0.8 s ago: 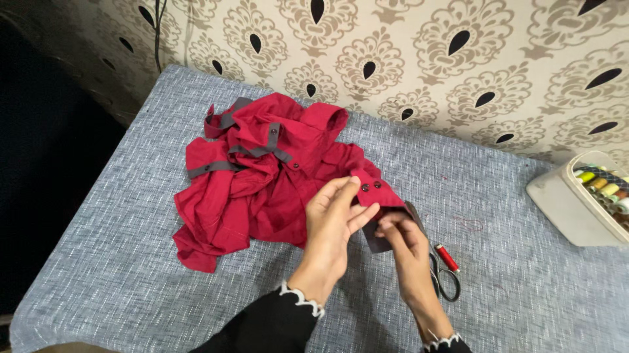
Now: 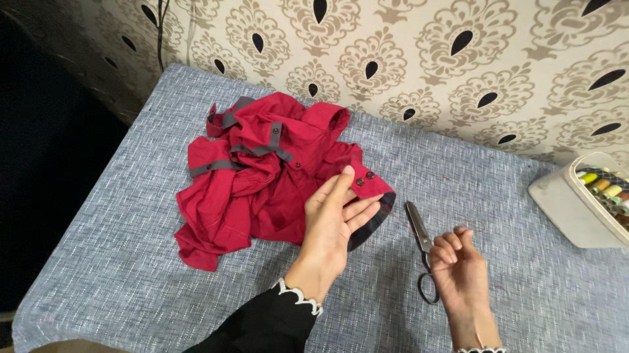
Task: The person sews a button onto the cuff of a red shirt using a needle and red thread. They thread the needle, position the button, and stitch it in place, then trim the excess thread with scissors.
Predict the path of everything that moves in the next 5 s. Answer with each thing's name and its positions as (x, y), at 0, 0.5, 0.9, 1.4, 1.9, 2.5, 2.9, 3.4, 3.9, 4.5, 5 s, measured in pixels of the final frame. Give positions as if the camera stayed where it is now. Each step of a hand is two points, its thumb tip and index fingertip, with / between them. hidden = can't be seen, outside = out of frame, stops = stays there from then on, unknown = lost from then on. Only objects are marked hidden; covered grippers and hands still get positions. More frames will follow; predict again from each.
sewing needle with red thread: (464, 227) (427, 216) (384, 201) (382, 202) (388, 201) (397, 203) (402, 210) (467, 203) (478, 225) (485, 226) (392, 216)
left hand: (346, 171)/(360, 178) (365, 179)/(375, 187) (367, 183)/(375, 193) (366, 183)/(369, 199) (369, 182)/(370, 201) (374, 190)/(370, 208) (376, 188)/(370, 209) (357, 183)/(362, 190) (351, 174)/(355, 179) (347, 175)/(355, 182) (381, 182)/(386, 189)
right hand: (470, 229)/(461, 234) (435, 219)/(438, 201) (392, 221)/(395, 209) (390, 225)/(393, 211) (395, 219)/(399, 212) (405, 215)/(409, 210) (407, 209)/(411, 206) (467, 211)/(462, 212) (480, 233)/(477, 233) (485, 236)/(485, 232) (396, 237)/(390, 224)

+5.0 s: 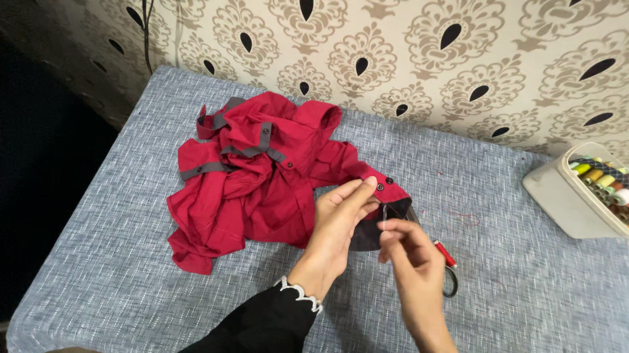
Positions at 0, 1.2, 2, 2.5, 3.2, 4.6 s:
left hand: (371, 182)/(376, 189) (370, 192)/(372, 196) (368, 193)/(374, 192) (367, 194)/(374, 194) (368, 192)/(375, 192) (360, 190)/(366, 193)
right hand: (388, 237)/(383, 223) (387, 213)/(384, 208) (388, 211)/(388, 210) (387, 212)/(384, 209) (386, 211)/(386, 212) (383, 204)/(383, 200)

